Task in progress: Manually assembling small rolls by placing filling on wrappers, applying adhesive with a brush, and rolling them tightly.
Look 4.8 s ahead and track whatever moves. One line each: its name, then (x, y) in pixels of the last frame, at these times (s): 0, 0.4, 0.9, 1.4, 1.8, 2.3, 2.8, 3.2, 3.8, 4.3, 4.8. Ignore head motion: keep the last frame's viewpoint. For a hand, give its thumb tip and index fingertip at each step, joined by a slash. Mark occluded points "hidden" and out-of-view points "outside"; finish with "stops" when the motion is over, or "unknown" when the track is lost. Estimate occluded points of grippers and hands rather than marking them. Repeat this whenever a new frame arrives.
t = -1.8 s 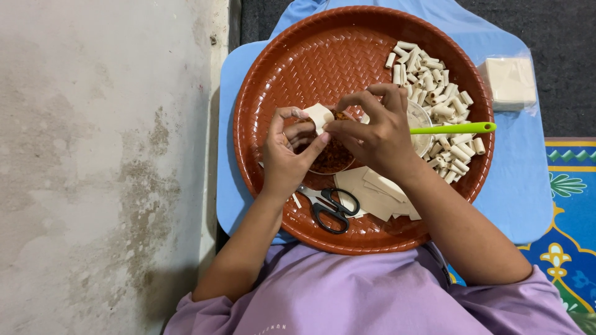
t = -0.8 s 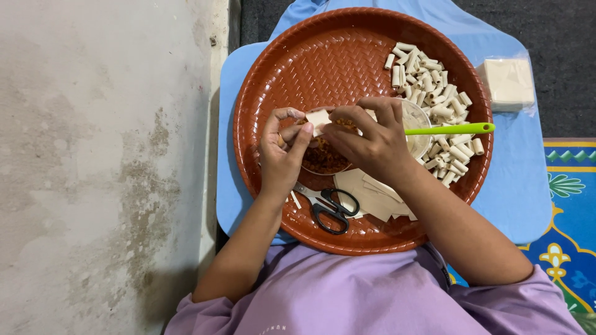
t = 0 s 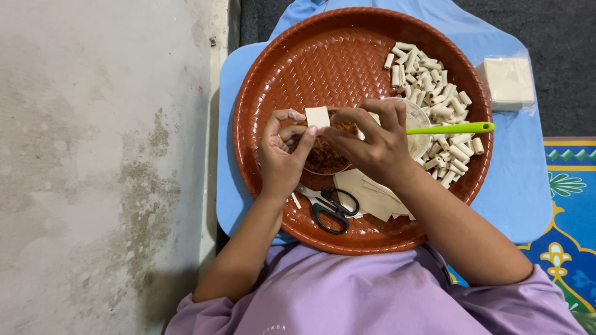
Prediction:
green silicone brush: (439, 129) (439, 129) (439, 129) (439, 129) (439, 129) (439, 129) (439, 129) (429, 128) (450, 148) (433, 162) (443, 162)
small cream pastry wrapper: (318, 119) (321, 119) (321, 121) (321, 120) (316, 123) (324, 133) (331, 128) (373, 113) (370, 121) stops
left hand: (312, 128)/(301, 120) (315, 128)/(301, 116) (314, 127)/(294, 118) (316, 130)/(295, 116) (312, 128)/(284, 116) (322, 136)/(289, 118) (332, 125)/(295, 107) (369, 121)/(335, 98) (366, 128)/(337, 98) (365, 124)/(340, 105) (367, 124)/(341, 105)
right hand: (328, 126)/(334, 133) (329, 123)/(332, 129) (323, 128)/(329, 132) (330, 122)/(336, 131) (324, 131)/(330, 126) (323, 142)/(320, 120) (327, 135)/(329, 113) (445, 131)/(484, 101) (455, 141)/(445, 146) (435, 173)/(423, 163) (449, 173)/(436, 160)

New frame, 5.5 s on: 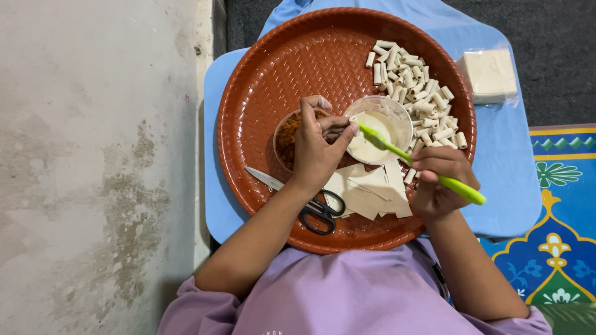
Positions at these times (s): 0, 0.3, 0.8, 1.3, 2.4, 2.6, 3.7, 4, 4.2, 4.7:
green silicone brush: (421, 164) (418, 165) (426, 161) (422, 132) (419, 120) stops
right hand: (425, 175)/(414, 166) (422, 174)/(412, 167) (437, 173)/(421, 162) (427, 120)/(453, 109) (370, 128)/(374, 134) (371, 126)/(374, 132) (371, 126)/(376, 133) (372, 126)/(374, 129) (370, 130)/(372, 130) (366, 134)/(366, 130)

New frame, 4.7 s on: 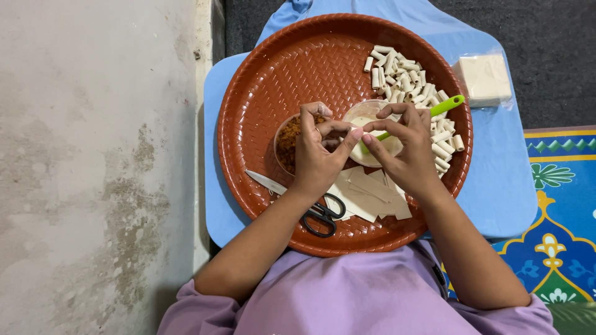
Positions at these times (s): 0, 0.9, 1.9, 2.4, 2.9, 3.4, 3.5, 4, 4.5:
small cream pastry wrapper: (359, 132) (360, 134) (359, 132) (356, 127) (354, 123) (351, 122) (352, 122) (373, 146) hidden
left hand: (357, 129)/(326, 115) (358, 131)/(331, 115) (353, 128)/(331, 116) (350, 129)/(330, 116) (346, 125)/(321, 112) (344, 123)/(319, 112) (344, 124)/(319, 112) (369, 145)/(348, 124) (371, 194)/(374, 180)
right hand: (363, 136)/(364, 131) (363, 137)/(368, 132) (365, 136)/(372, 131) (390, 135)/(378, 132) (356, 162)/(361, 153) (362, 172)/(366, 164) (367, 171)/(372, 169) (378, 147)/(383, 142) (444, 133)/(448, 123)

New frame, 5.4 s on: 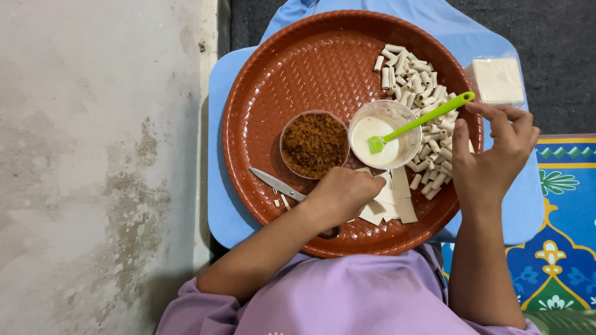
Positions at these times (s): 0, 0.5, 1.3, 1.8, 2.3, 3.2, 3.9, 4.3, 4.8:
small cream pastry wrapper: (383, 183) (341, 151) (300, 126) (303, 123) (308, 120) (314, 124) (312, 126) (315, 126) (319, 126)
left hand: (362, 194)/(365, 191) (339, 163)/(328, 150) (303, 141)/(268, 117) (308, 133)/(292, 130) (308, 138)/(300, 122) (321, 145)/(311, 126) (315, 145)/(305, 125) (314, 143)/(307, 125) (323, 145)/(313, 127)
right hand: (464, 123)/(469, 109) (454, 128)/(462, 120) (339, 145)/(341, 130) (339, 145)/(347, 134) (342, 139)/(349, 136) (328, 141)/(328, 140) (329, 140)/(327, 141) (330, 140)/(328, 140) (329, 142)/(332, 139)

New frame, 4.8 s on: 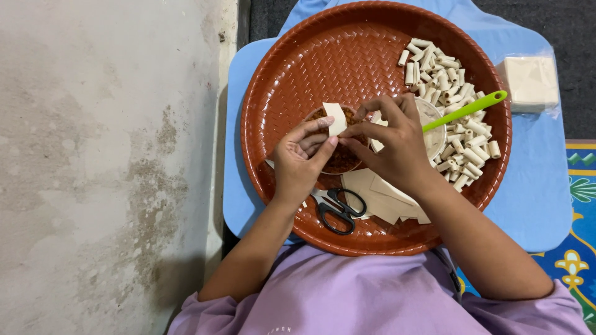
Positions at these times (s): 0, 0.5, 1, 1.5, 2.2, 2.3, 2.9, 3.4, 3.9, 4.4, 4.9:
small cream pastry wrapper: (335, 120) (333, 119) (333, 116) (336, 118) (337, 118) (335, 119) (335, 121) (334, 127) (338, 123) (335, 124) (362, 126)
left hand: (339, 139)/(329, 121) (326, 135)/(324, 121) (337, 136)/(329, 124) (333, 134)/(328, 125) (334, 135)/(312, 110) (332, 133)/(310, 110) (335, 135)/(313, 111) (330, 131)/(306, 117) (334, 136)/(306, 112) (331, 132)/(299, 111) (362, 135)/(334, 106)
right hand: (345, 136)/(349, 133) (349, 126)/(352, 140) (348, 124)/(349, 132) (348, 127)/(351, 135) (346, 128)/(344, 130) (352, 126)/(346, 133) (348, 128)/(347, 131) (346, 127)/(352, 142) (343, 128)/(346, 125) (344, 134)/(344, 133) (478, 107)/(544, 74)

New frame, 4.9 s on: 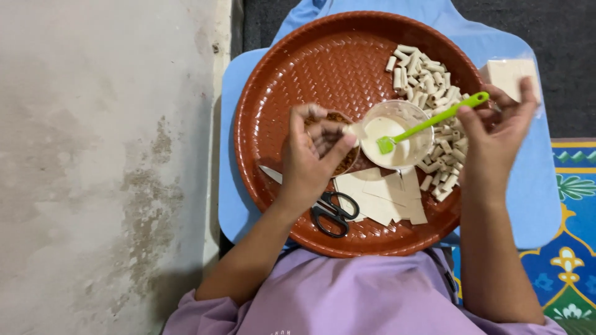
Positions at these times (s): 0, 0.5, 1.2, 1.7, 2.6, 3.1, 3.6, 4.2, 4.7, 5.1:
green silicone brush: (433, 121) (433, 121) (433, 121) (433, 121) (433, 121) (433, 121) (433, 121) (437, 128) (455, 152) (455, 154)
small cream pastry wrapper: (353, 131) (329, 115) (301, 108) (351, 111) (364, 127) (368, 135) (366, 136) (367, 131) (373, 125) (372, 123)
left hand: (353, 140)/(325, 112) (322, 117)/(304, 98) (299, 124)/(306, 109) (346, 116)/(333, 101) (360, 130)/(338, 119) (367, 136)/(340, 114) (362, 141)/(337, 113) (368, 139)/(348, 122) (371, 137)/(355, 117) (370, 135)/(354, 116)
right hand: (465, 111)/(526, 79) (453, 117)/(514, 79) (441, 127)/(479, 112) (469, 133)/(546, 108) (436, 144)/(470, 102) (403, 160)/(377, 133) (442, 145)/(465, 105) (450, 126)/(454, 122) (488, 173)/(495, 169) (483, 171)/(489, 167)

